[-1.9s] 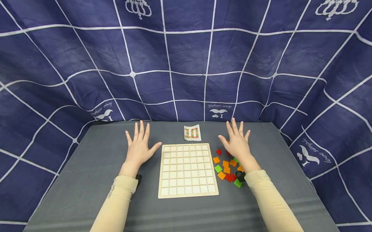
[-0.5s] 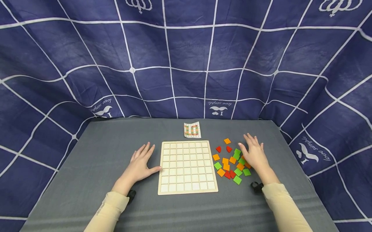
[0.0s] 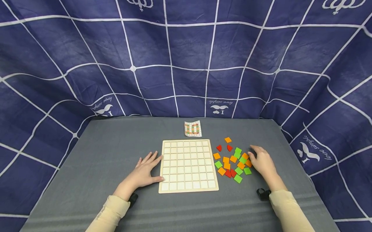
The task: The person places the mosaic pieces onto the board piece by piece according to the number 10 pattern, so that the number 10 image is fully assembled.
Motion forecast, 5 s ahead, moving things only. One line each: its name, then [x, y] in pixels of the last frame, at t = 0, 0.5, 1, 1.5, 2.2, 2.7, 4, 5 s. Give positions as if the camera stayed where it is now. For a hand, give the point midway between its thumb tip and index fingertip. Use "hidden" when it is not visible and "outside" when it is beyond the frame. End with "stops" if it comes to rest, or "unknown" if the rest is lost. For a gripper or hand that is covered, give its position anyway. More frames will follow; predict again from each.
orange square mosaic tile: [245, 156] [245, 156] [244, 155] [245, 155] [243, 155] [217, 146] [167, 149] [167, 150]
right hand: [250, 150] [248, 156] [245, 157] [246, 158] [243, 155] [218, 146] [165, 149] [179, 144]

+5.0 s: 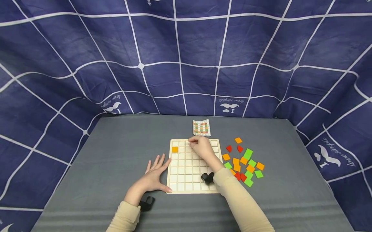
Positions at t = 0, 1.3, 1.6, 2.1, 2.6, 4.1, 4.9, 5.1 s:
orange square mosaic tile: [238, 140] [238, 140] [237, 140] [236, 138] [211, 138] [181, 149] stops
right hand: [187, 144] [238, 140] [237, 143] [235, 138] [210, 139] [180, 149] [187, 146] [200, 142]

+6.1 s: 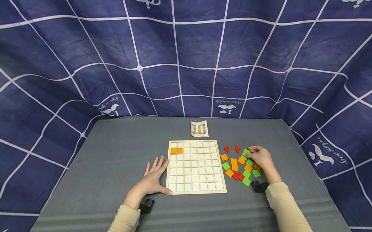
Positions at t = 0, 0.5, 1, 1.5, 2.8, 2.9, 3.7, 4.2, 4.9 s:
green square mosaic tile: [246, 151] [246, 152] [245, 149] [221, 147] [181, 156] stops
right hand: [247, 153] [246, 154] [246, 152] [220, 148] [178, 156] [178, 157] [180, 157] [212, 147] [255, 157]

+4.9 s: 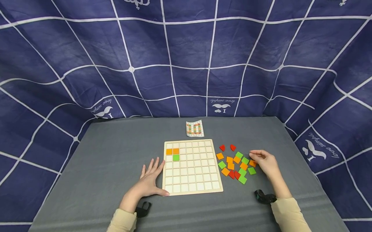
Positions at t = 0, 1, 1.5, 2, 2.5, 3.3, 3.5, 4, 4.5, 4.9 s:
orange square mosaic tile: [253, 163] [254, 163] [253, 161] [230, 156] [196, 158] [176, 163] stops
right hand: [250, 155] [254, 166] [254, 163] [230, 157] [195, 159] [174, 164] [173, 165] [173, 167] [182, 157] [209, 151]

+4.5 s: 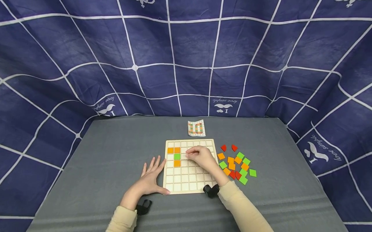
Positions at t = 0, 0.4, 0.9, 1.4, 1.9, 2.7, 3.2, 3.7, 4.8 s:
green square mosaic tile: [253, 173] [253, 173] [253, 173] [253, 171] [253, 174] [229, 166] [194, 166] [179, 170] [177, 171]
right hand: [184, 156] [211, 150] [245, 157] [251, 171] [252, 177] [227, 169] [190, 169] [176, 172] [174, 173]

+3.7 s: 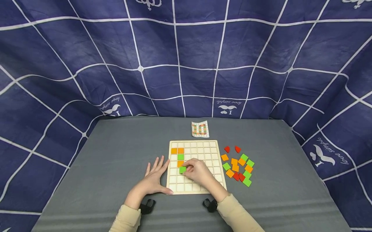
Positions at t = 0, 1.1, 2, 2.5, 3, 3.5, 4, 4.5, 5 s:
green square mosaic tile: [251, 163] [251, 163] [251, 163] [251, 163] [251, 162] [250, 161] [246, 158] [218, 160] [187, 173]
right hand: [180, 173] [178, 173] [213, 156] [245, 157] [250, 164] [250, 164] [246, 159] [218, 160] [185, 173]

